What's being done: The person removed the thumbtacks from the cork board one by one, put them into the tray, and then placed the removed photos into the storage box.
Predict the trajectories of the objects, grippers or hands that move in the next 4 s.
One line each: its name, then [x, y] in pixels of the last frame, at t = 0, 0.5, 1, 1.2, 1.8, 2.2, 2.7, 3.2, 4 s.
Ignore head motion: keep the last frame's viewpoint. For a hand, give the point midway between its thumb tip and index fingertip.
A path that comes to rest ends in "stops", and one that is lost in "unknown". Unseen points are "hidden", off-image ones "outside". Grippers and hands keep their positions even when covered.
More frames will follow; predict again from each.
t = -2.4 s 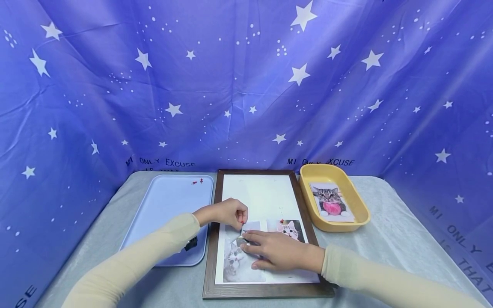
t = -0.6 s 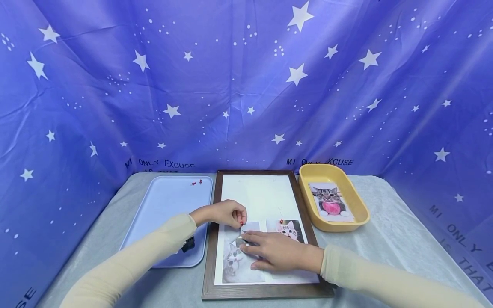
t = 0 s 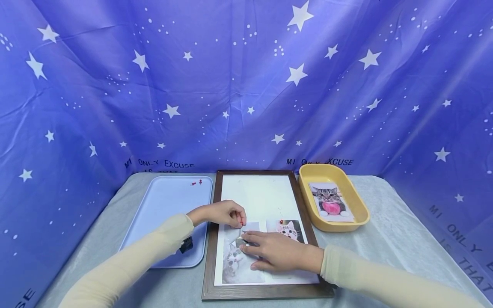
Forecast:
red thumbtack: [243, 224] [243, 224] [243, 224] [243, 224] [243, 224] [242, 224] [243, 223] [242, 223] [229, 202]
left hand: [244, 228] [244, 228] [244, 228] [244, 228] [243, 227] [244, 227] [244, 226] [243, 225] [232, 205]

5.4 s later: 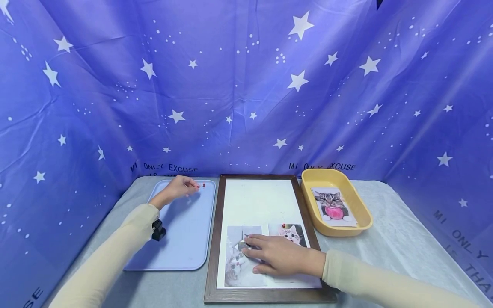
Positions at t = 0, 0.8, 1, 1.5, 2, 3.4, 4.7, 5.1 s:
left hand: [200, 190] [199, 196] [200, 197] [201, 198] [201, 198] [201, 197] [238, 217] [239, 218]

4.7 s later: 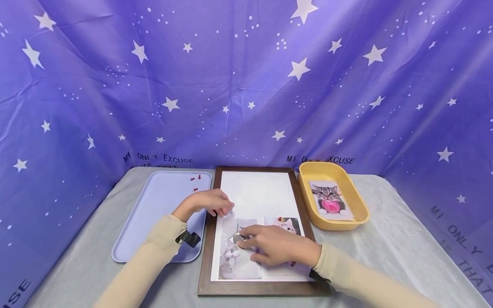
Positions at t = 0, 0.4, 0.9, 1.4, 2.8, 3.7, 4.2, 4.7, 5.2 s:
pale gray-and-white cat photo: [240, 248] [240, 248] [240, 248] [241, 248] [238, 236] [237, 232] [236, 229] [236, 229] [237, 222]
left hand: [234, 211] [235, 211] [230, 216] [232, 222] [230, 214] [230, 210] [226, 209] [224, 213] [228, 206]
right hand: [248, 252] [248, 252] [247, 252] [247, 253] [251, 250] [261, 232] [331, 175] [365, 186] [362, 194]

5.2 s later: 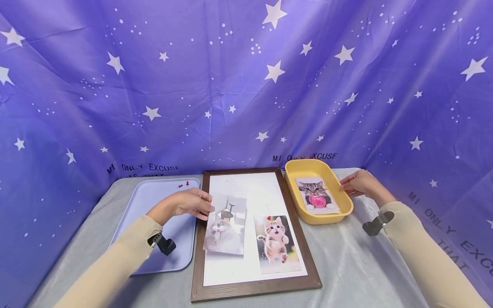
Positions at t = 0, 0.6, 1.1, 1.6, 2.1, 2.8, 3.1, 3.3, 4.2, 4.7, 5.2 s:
pale gray-and-white cat photo: [226, 224] [242, 199] [268, 190] [285, 184] [296, 182] [304, 185] [305, 186] [307, 186] [314, 190] [316, 192] [318, 192]
left hand: [215, 209] [233, 186] [256, 177] [273, 171] [288, 171] [296, 173] [299, 175] [299, 175] [305, 180] stops

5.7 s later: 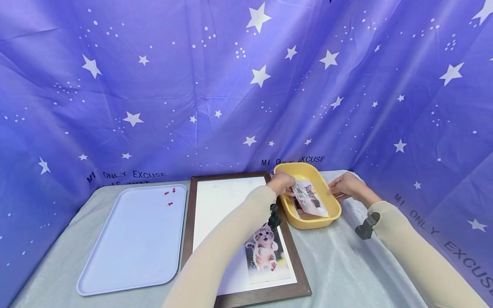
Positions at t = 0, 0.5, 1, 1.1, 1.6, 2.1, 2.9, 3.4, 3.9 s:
right hand: [333, 193] [333, 192] [333, 192] [333, 192] [333, 193] [333, 193] [333, 193] [333, 192] [323, 177]

